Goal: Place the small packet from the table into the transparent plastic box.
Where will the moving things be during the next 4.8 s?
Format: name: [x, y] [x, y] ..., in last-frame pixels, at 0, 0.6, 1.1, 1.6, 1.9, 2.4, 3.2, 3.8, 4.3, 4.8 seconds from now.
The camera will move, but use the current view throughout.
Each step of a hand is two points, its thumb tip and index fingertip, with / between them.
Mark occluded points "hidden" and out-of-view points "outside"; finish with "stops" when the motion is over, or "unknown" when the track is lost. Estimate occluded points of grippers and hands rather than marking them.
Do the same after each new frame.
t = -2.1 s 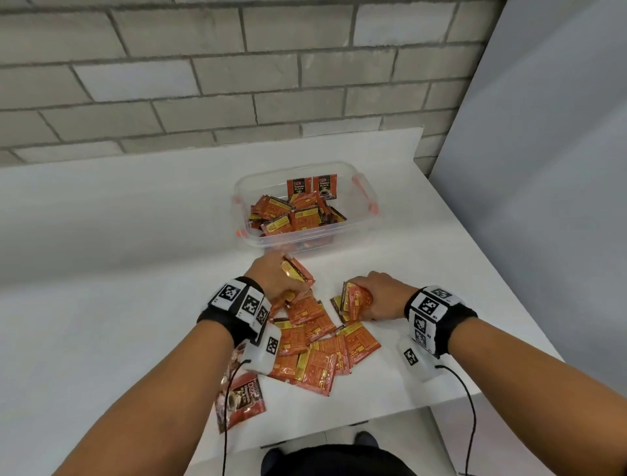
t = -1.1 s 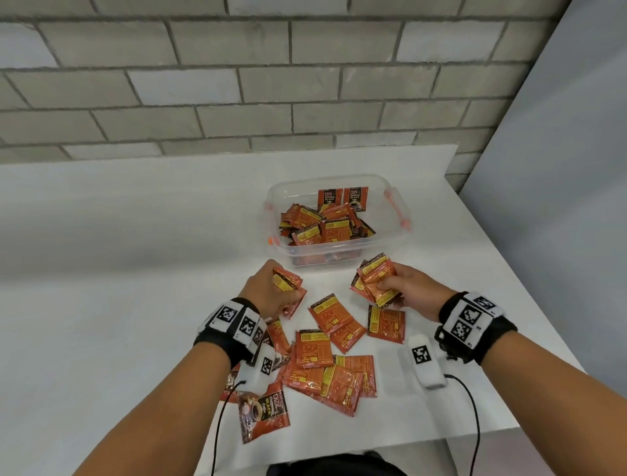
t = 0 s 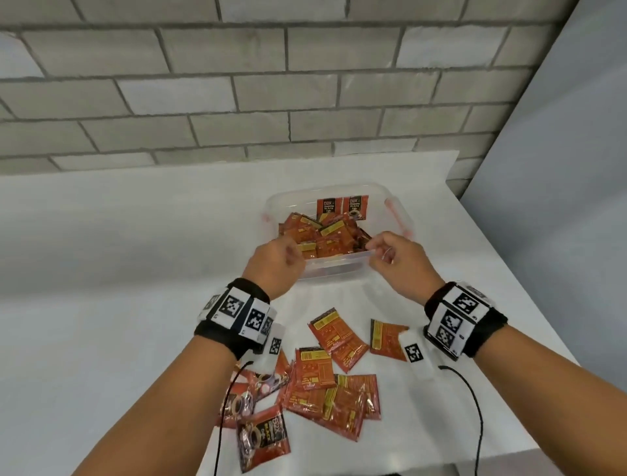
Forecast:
bunch of orange packets: [331, 330] [329, 316] [264, 352] [265, 361] [269, 359] [256, 344] [243, 329] [229, 313] [275, 218] hidden
bunch of orange packets: [388, 340] [388, 330] [340, 342] [329, 333] [317, 352] [315, 351] [306, 377] [305, 373] [344, 219] hidden
left hand: [302, 258]/[302, 255] [334, 329]/[315, 297] [263, 358]/[257, 330] [268, 376]/[257, 346] [273, 383]/[257, 340] [261, 370]/[235, 332] [251, 350]/[223, 321] [241, 327]/[231, 316] [290, 226]/[276, 212] [310, 231]/[276, 195]
right hand: [369, 256]/[367, 248] [382, 339]/[388, 316] [342, 359]/[334, 320] [324, 354]/[328, 319] [321, 371]/[321, 334] [318, 367]/[318, 328] [313, 401]/[310, 359] [311, 395]/[308, 372] [339, 214]/[341, 212] [344, 218]/[348, 201]

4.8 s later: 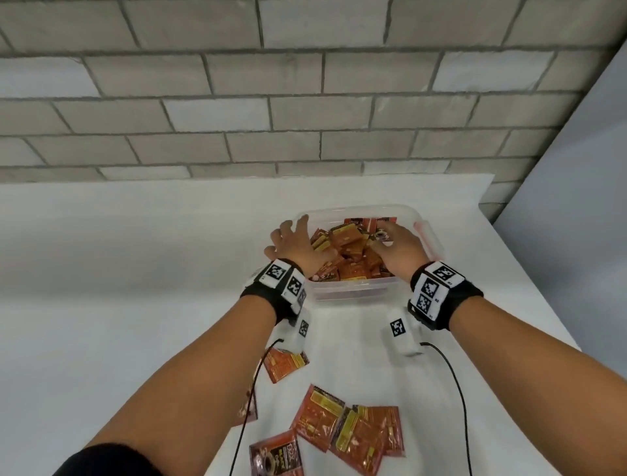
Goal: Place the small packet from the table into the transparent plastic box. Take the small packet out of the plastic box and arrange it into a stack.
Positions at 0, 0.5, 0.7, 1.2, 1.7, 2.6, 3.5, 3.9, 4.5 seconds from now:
transparent plastic box: [364, 251] [364, 251] [364, 251] [364, 251] [364, 251] [364, 251] [364, 251] [364, 251] [368, 276]
red coffee packet: [247, 407] [247, 407] [233, 408] [247, 381] [281, 358] [289, 421] [316, 238] hidden hidden
orange packet with yellow label: [285, 362] [285, 362] [285, 362] [285, 362] [295, 361] [304, 418] [324, 226] hidden hidden
red coffee packet: [276, 456] [276, 456] [276, 456] [276, 456] [276, 456] [286, 447] [325, 263] [333, 269] [333, 269]
small bunch of orange packets: [351, 428] [345, 430] [340, 430] [367, 436] [359, 430] [375, 414] [378, 241] [366, 265] [366, 265]
left hand: [336, 253]/[304, 214] [262, 389]/[254, 360] [249, 416]/[245, 369] [256, 378]/[248, 361] [298, 377]/[273, 338] [293, 458]/[293, 397] [319, 238]/[309, 232] [324, 251]/[299, 221] [315, 290]/[298, 259]
right hand: [372, 241]/[376, 223] [320, 418]/[323, 380] [307, 422]/[317, 382] [359, 342]/[345, 350] [349, 446]/[337, 403] [372, 430]/[361, 392] [363, 234]/[380, 223] [361, 236]/[368, 224] [407, 264]/[397, 255]

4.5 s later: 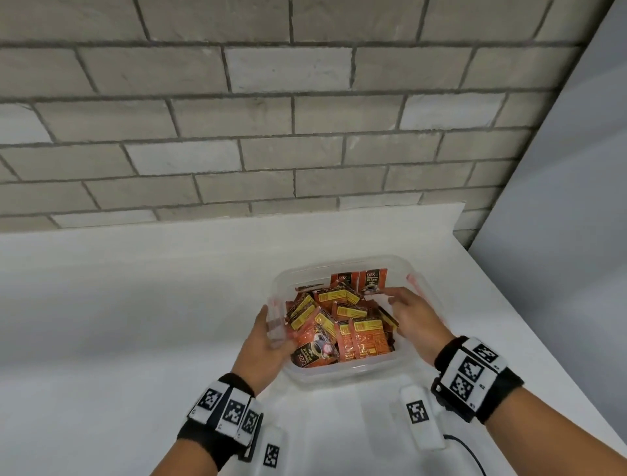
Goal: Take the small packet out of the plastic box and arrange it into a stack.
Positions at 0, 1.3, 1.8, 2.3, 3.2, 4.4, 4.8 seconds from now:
transparent plastic box: [353, 319] [367, 367] [365, 371] [360, 371] [365, 374] [367, 380] [364, 381]
pair of red and black coffee packets: [359, 281] [359, 281] [359, 281] [366, 318] hidden hidden hidden
left hand: [296, 341]/[276, 305] [286, 356]/[277, 336] [278, 353]/[274, 336] stops
right hand: [392, 305]/[380, 294] [361, 322]/[374, 331] [346, 321]/[358, 327] [385, 277]/[386, 304] [336, 319]/[347, 336] [362, 330]/[352, 363] [361, 395]/[351, 352]

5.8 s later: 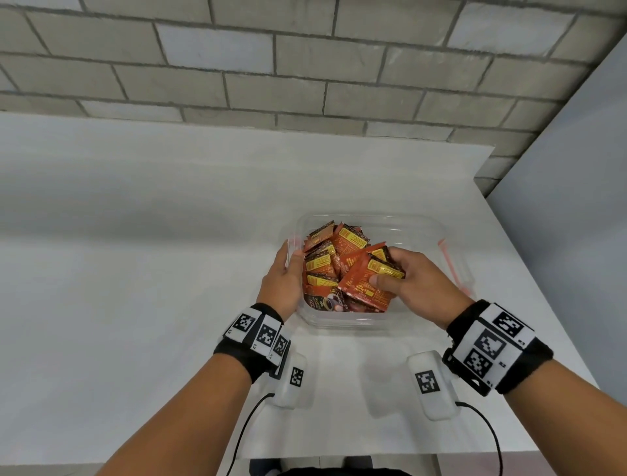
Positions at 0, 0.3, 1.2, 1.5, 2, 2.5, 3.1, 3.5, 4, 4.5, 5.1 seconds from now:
stack of orange packets: [371, 278] [392, 252] [395, 256] [368, 248] [361, 246] [358, 249] [389, 235] [423, 236] [402, 255] [386, 255] [403, 253]
left hand: [297, 245]/[290, 236] [297, 244]/[290, 236] [296, 244]/[291, 235] [297, 245]/[291, 235] [298, 245]/[292, 236] [297, 246]/[292, 236] [293, 242]/[283, 234] [417, 195]/[381, 165] [407, 259]/[431, 252] [402, 265]/[403, 239] [383, 255]/[394, 244]
right hand: [368, 276]/[363, 261] [390, 253]/[386, 243] [395, 256]/[391, 246] [365, 246]/[368, 234] [359, 246]/[363, 233] [353, 250]/[356, 234] [393, 233]/[391, 215] [421, 232]/[410, 201] [409, 245]/[415, 202] [438, 257]/[427, 240] [431, 255]/[424, 236]

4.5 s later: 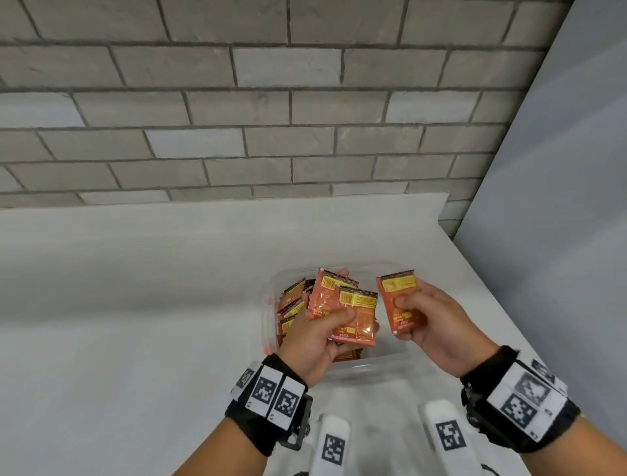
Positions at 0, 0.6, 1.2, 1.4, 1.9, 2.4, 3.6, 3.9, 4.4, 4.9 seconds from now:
transparent plastic box: [350, 321] [350, 321] [350, 321] [350, 321] [350, 321] [350, 321] [357, 319] [368, 351] [368, 372] [363, 375]
stack of orange packets: [344, 306] [359, 302] [360, 308] [362, 308] [359, 310] [357, 312] [306, 292] [327, 305] [343, 318] [328, 313]
left hand: [357, 313]/[358, 290] [342, 306]/[349, 295] [355, 305]/[354, 295] [363, 296]/[370, 294] [368, 299]/[374, 299] [363, 309]/[377, 300] [312, 297]/[321, 271] [334, 314]/[346, 283] [357, 326]/[361, 289] [342, 292]/[350, 292]
right hand: [390, 302]/[378, 288] [384, 301]/[375, 285] [379, 308]/[365, 290] [374, 306]/[363, 289] [343, 328]/[369, 252] [341, 348]/[344, 270] [351, 372]/[344, 371] [357, 414]/[344, 409] [370, 445]/[356, 444] [369, 299]/[378, 296]

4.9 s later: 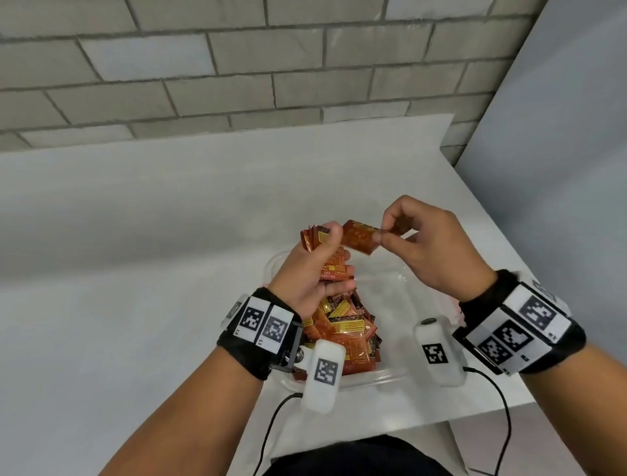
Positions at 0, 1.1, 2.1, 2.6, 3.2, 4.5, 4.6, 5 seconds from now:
stack of orange packets: [327, 252] [290, 234] [303, 236] [310, 237] [326, 243] [309, 238] stops
single orange coffee packet: [361, 237] [390, 265] [389, 268] [387, 264] [390, 262] hidden hidden hidden
single orange coffee packet: hidden hidden hidden hidden [363, 242] [388, 266] stops
left hand: [343, 228]/[350, 229] [313, 226]/[309, 203] [325, 227]/[325, 208] [330, 226]/[331, 211] [349, 228]/[359, 227] [331, 228]/[330, 218] [331, 230]/[330, 218] [332, 231]/[333, 222]
right hand: [373, 235]/[384, 231] [399, 254]/[398, 255] [403, 252]/[399, 252] [397, 248]/[406, 243] [364, 230]/[366, 214] [402, 255]/[396, 258] [403, 257]/[396, 259] [407, 246]/[406, 250]

